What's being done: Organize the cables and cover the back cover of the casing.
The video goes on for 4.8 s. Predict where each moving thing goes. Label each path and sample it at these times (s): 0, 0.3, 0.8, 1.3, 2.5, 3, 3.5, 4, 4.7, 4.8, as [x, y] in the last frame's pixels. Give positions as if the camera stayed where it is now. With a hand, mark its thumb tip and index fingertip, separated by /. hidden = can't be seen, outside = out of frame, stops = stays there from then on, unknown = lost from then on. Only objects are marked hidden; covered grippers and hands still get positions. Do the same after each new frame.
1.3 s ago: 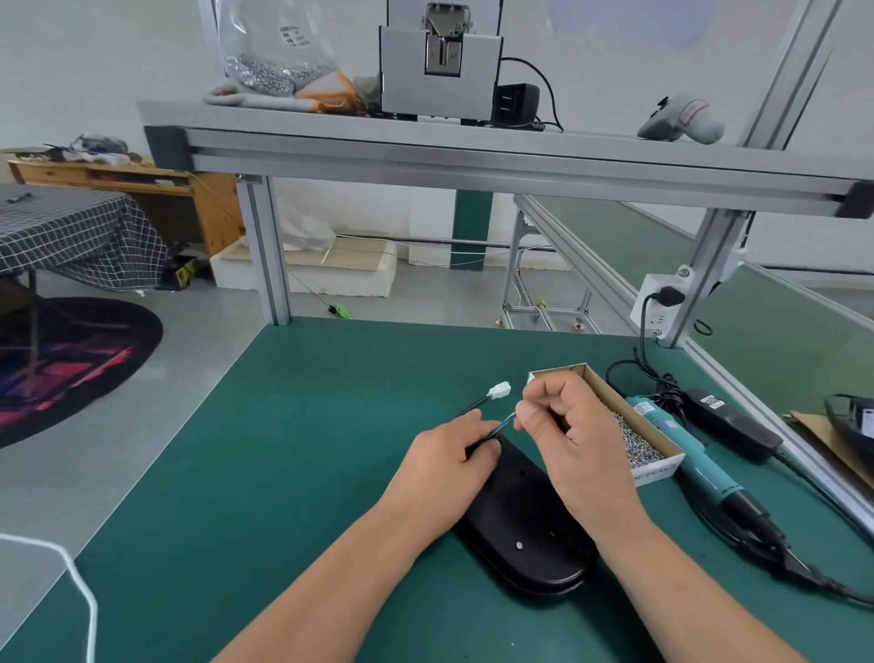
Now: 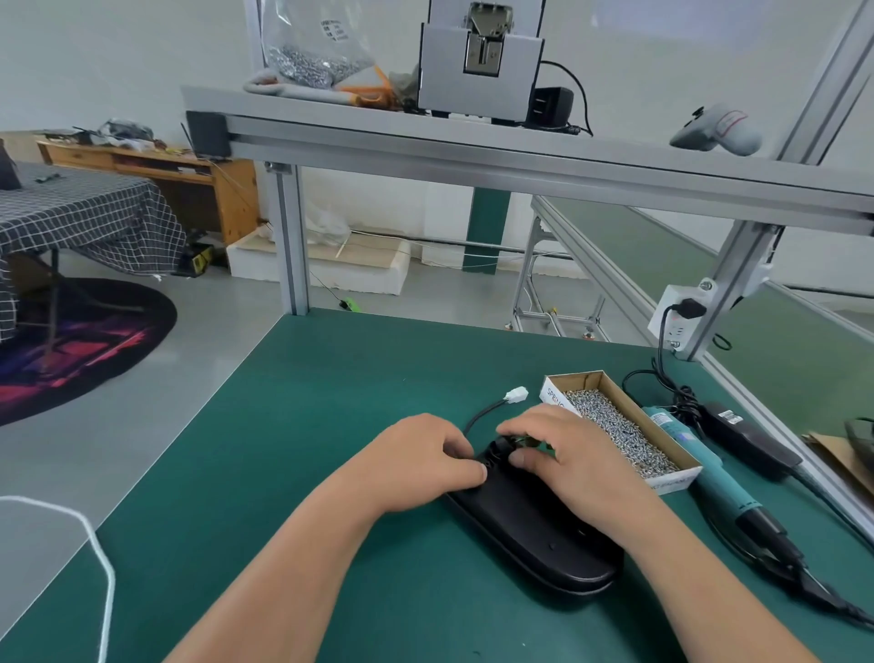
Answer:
black LED lamp casing with attached cable: [538, 524] [535, 515] [539, 523] [538, 515] [530, 456] [577, 429] [546, 420] [535, 421] [720, 358] [785, 355]
left hand: [482, 469]/[454, 476] [494, 446]/[485, 460] [504, 455]/[507, 455] [503, 453]/[513, 458] [444, 410]/[456, 419] [458, 462]/[452, 471] [441, 419]/[483, 415] [442, 405]/[461, 387] [448, 395]/[464, 406] [450, 396]/[464, 407]
right hand: [513, 456]/[497, 431] [520, 445]/[505, 422] [518, 438]/[504, 415] [509, 438]/[500, 433] [533, 494]/[508, 425] [580, 426]/[583, 428] [586, 409]/[565, 388] [573, 412]/[558, 391] [758, 371]/[736, 367] [824, 373]/[800, 379]

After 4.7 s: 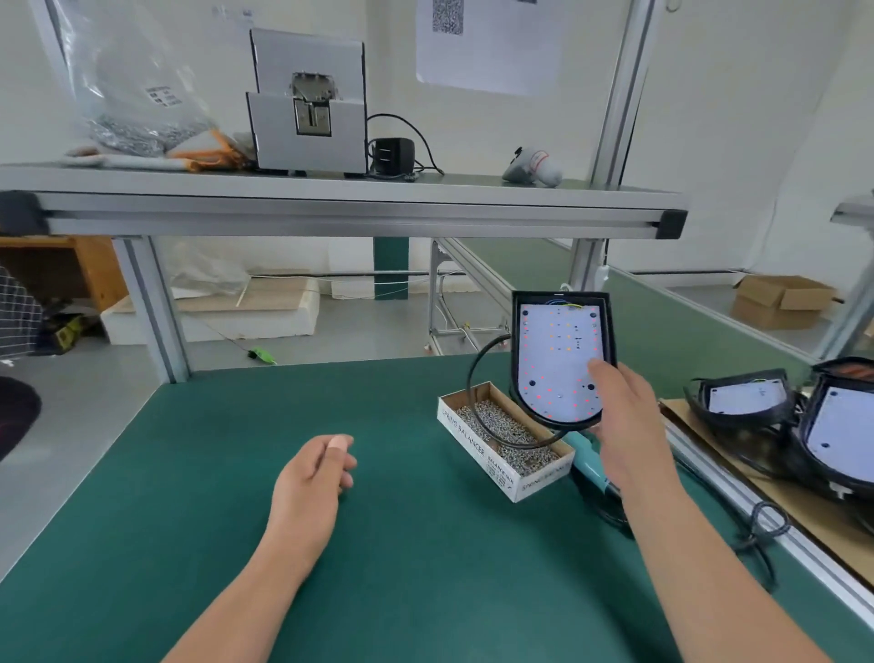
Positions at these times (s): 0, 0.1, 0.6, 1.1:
black LED lamp casing with attached cable: [561, 358] [609, 346] [807, 347] [843, 372]
right hand: [590, 364]/[574, 363] [637, 356]/[622, 364] [832, 344]/[822, 366] [851, 376]/[861, 391]

